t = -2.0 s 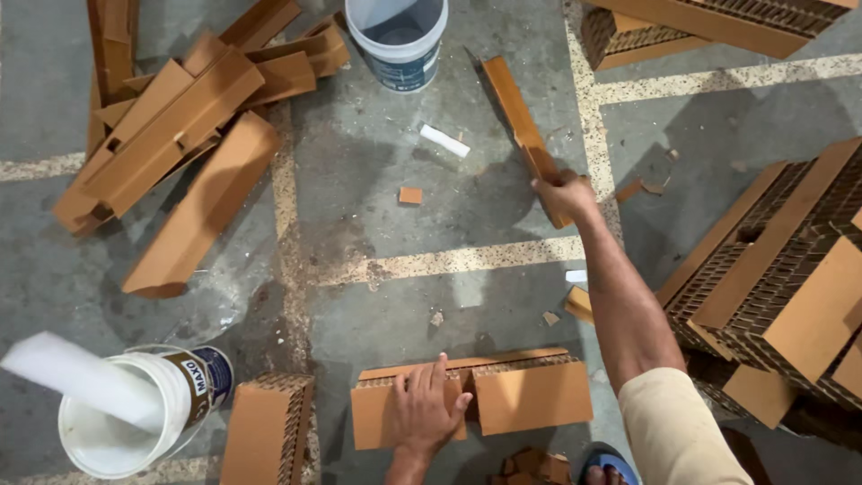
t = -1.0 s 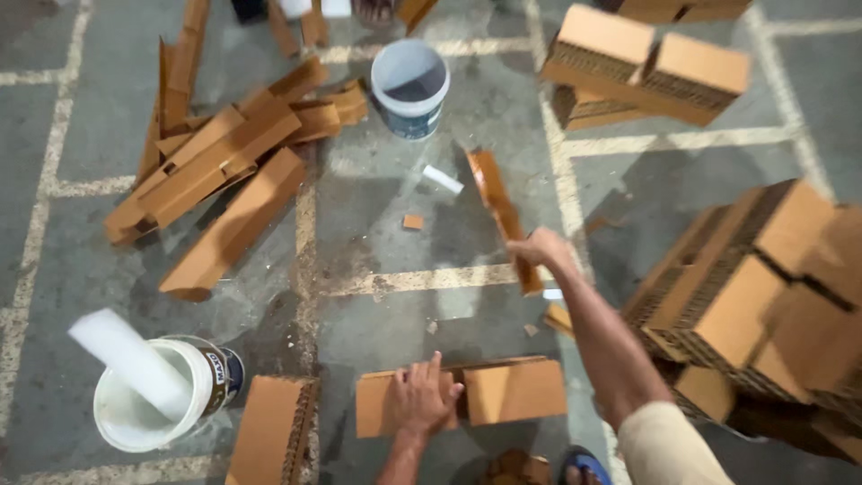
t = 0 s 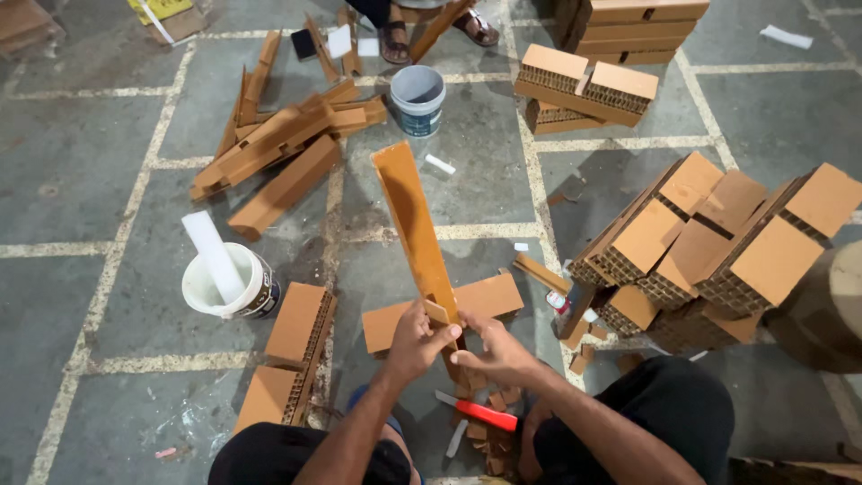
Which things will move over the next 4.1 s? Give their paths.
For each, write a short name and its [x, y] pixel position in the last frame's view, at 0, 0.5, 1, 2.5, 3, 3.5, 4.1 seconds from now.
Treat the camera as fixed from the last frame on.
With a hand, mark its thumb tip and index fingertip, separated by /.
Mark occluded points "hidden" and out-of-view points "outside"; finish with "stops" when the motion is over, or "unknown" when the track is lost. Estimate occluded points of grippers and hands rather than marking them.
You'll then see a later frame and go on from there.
notched cardboard angle strip: [426, 263] [428, 263] [397, 239] [479, 291] [438, 308] [439, 314] [497, 280]
left hand: [455, 326]/[453, 303] [459, 305]/[457, 300] [428, 291]/[427, 271] [467, 329]/[454, 270] [454, 303]/[454, 296] [442, 289]/[442, 281] [496, 348]/[489, 315]
right hand: [452, 358]/[454, 311] [451, 333]/[449, 319] [446, 350]/[436, 329] [480, 327]/[482, 285] [461, 338]/[455, 316] [457, 337]/[454, 315] [506, 286]/[508, 251]

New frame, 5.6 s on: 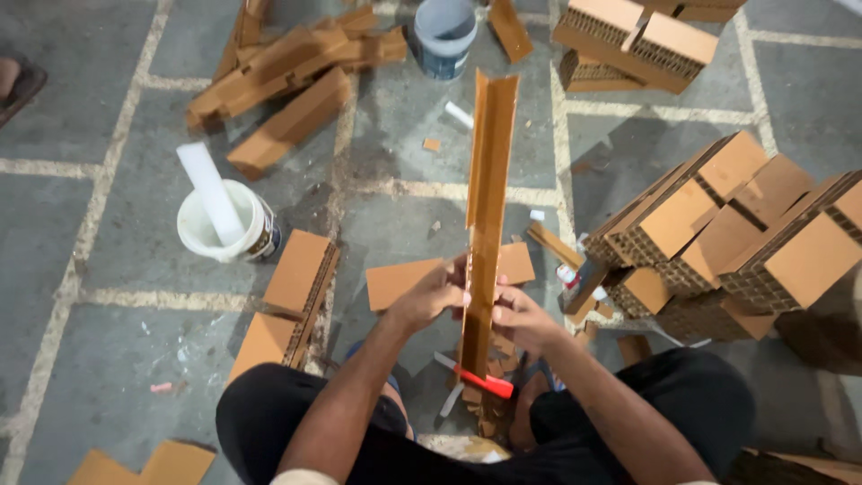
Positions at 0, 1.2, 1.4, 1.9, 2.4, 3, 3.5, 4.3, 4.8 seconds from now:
notched cardboard angle strip: [485, 236] [447, 252] [446, 255] [450, 271] [447, 277] [450, 281] [452, 280] [452, 274] [457, 282]
notched honeycomb cardboard block: [448, 278] [450, 272] [449, 274] [450, 291] [448, 294] [449, 297] [451, 296] [451, 290] [456, 298]
left hand: [464, 301]/[495, 261] [413, 279]/[389, 242] [433, 308]/[420, 252] [418, 313]/[428, 261] [414, 308]/[427, 272] [423, 318]/[425, 273] [370, 268]/[357, 263] [375, 267]/[358, 248] [429, 318]/[440, 271]
right hand: [497, 313]/[468, 301] [494, 249]/[478, 233] [485, 254]/[469, 239] [487, 305]/[475, 255] [479, 301]/[474, 268] [471, 317]/[477, 275] [534, 264]/[540, 264] [528, 253]/[556, 243] [478, 312]/[478, 267]

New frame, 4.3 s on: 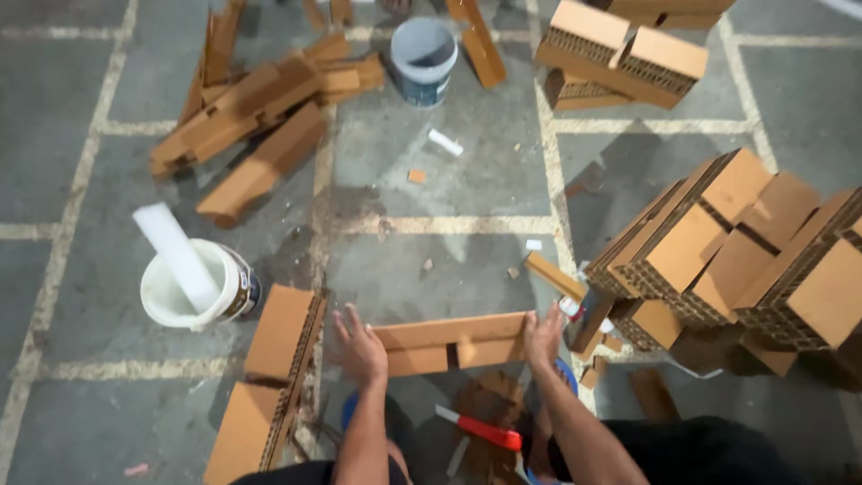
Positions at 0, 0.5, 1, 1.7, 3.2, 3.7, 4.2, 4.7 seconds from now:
notched cardboard angle strip: [451, 331] [458, 341] [455, 340] [469, 346] [462, 351] [458, 346] stops
notched honeycomb cardboard block: [451, 349] [457, 359] [454, 357] [457, 363] [462, 368] [459, 363] stops
left hand: [368, 328]/[349, 309] [429, 381]/[439, 330] [428, 374]/[441, 333] [439, 377]/[441, 342] [432, 384]/[449, 347] [433, 381]/[447, 344] [450, 364]/[431, 335] [456, 323]/[437, 318]
right hand: [530, 305]/[559, 292] [482, 375]/[480, 325] [475, 377]/[477, 329] [413, 324]/[418, 305] [545, 325]/[548, 337] [482, 389]/[483, 331] [482, 385]/[469, 339] [486, 375]/[465, 344]

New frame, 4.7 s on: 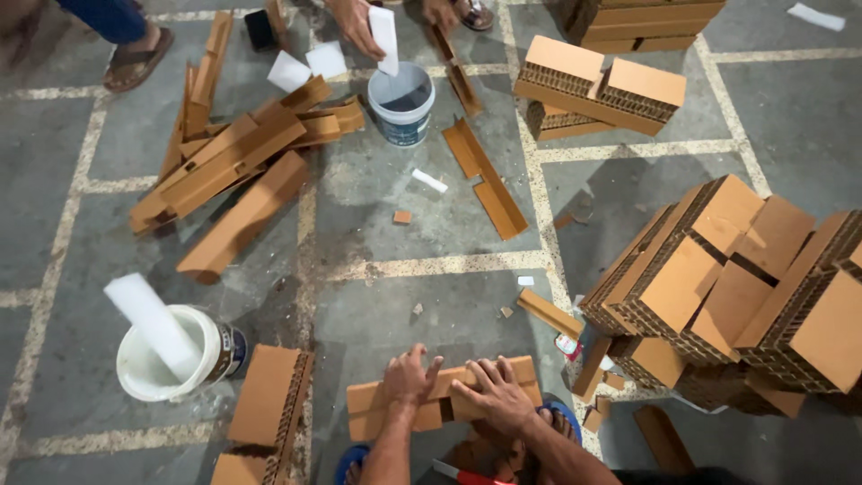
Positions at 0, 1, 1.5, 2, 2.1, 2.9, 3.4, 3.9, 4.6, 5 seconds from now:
notched honeycomb cardboard block: [444, 400] [445, 387] [437, 392] [442, 374] [443, 373] [441, 372] [440, 375] [438, 375] [449, 370] [451, 386]
left hand: [443, 355]/[424, 349] [323, 370]/[340, 379] [341, 368]/[346, 378] [353, 387]/[342, 381] [378, 376]/[360, 361] [436, 353]/[425, 347] [356, 358]/[354, 358] [388, 366]/[368, 353] [358, 388]/[354, 380] [359, 387]/[345, 378]
right hand: [477, 409]/[452, 379] [473, 415]/[468, 357] [516, 332]/[522, 333] [527, 352]/[539, 343] [515, 353]/[530, 336] [447, 355]/[453, 339] [495, 344]/[507, 312] [485, 362]/[495, 323] [543, 353]/[542, 349] [518, 361]/[533, 342]

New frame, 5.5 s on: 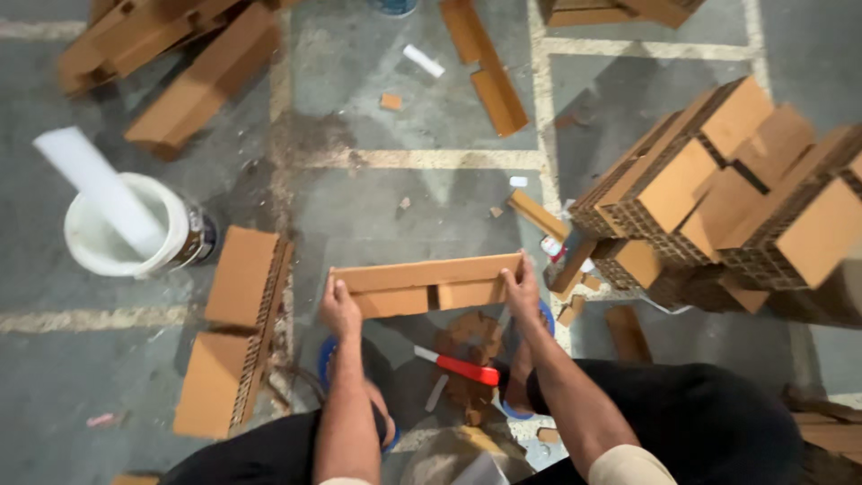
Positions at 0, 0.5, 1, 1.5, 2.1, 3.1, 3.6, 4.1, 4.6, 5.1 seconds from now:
notched cardboard angle strip: [428, 273] [427, 271] [440, 271] [435, 271] [392, 270] [422, 280] [423, 286] [428, 278] [429, 278] [432, 286]
notched honeycomb cardboard block: [430, 290] [428, 287] [440, 287] [435, 284] [387, 292] [423, 296] [425, 299] [429, 291] [429, 292] [434, 300]
left hand: [339, 279]/[330, 267] [336, 280]/[326, 268] [428, 314]/[426, 256] [417, 314]/[423, 265] [419, 295]/[426, 277] [410, 319]/[413, 271] [453, 250]/[440, 248] [365, 246]/[347, 248] [330, 249]/[334, 271] [389, 284]/[360, 255]
right hand: [502, 264]/[521, 242] [501, 269]/[515, 249] [455, 312]/[455, 254] [451, 310]/[447, 259] [398, 244]/[397, 221] [436, 322]/[436, 263] [467, 302]/[444, 282] [469, 316]/[450, 280] [465, 312]/[446, 277] [450, 323]/[458, 265]

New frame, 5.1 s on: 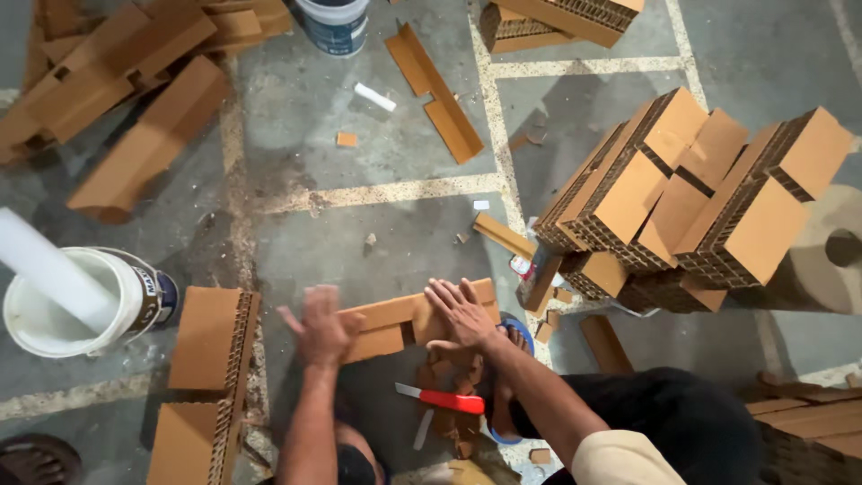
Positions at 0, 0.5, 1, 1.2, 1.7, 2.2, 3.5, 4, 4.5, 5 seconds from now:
notched cardboard angle strip: [407, 310] [410, 307] [418, 311] [417, 311] [416, 278] [406, 326] stops
notched honeycomb cardboard block: [408, 325] [411, 316] [415, 306] [416, 307] [418, 292] [411, 320] stops
notched cardboard angle strip: [435, 94] [435, 94] [440, 91] [440, 92] [420, 161] [363, 242] [498, 305] [459, 352] [437, 349] [439, 358]
left hand: [363, 312]/[331, 286] [424, 348]/[406, 296] [426, 342]/[408, 292] [426, 343]/[408, 293] [425, 309]/[407, 264] [453, 332]/[450, 294] [473, 347]/[453, 324] [469, 394]/[456, 324] [468, 348]/[457, 327] [466, 355]/[455, 341]
right hand: [428, 346]/[431, 287] [451, 212]/[462, 191] [455, 157]/[484, 116] [458, 154]/[487, 116] [430, 216]/[424, 218] [485, 364]/[462, 305] [494, 343]/[507, 257] [466, 368]/[468, 301] [454, 360]/[442, 343] [459, 362]/[442, 335]

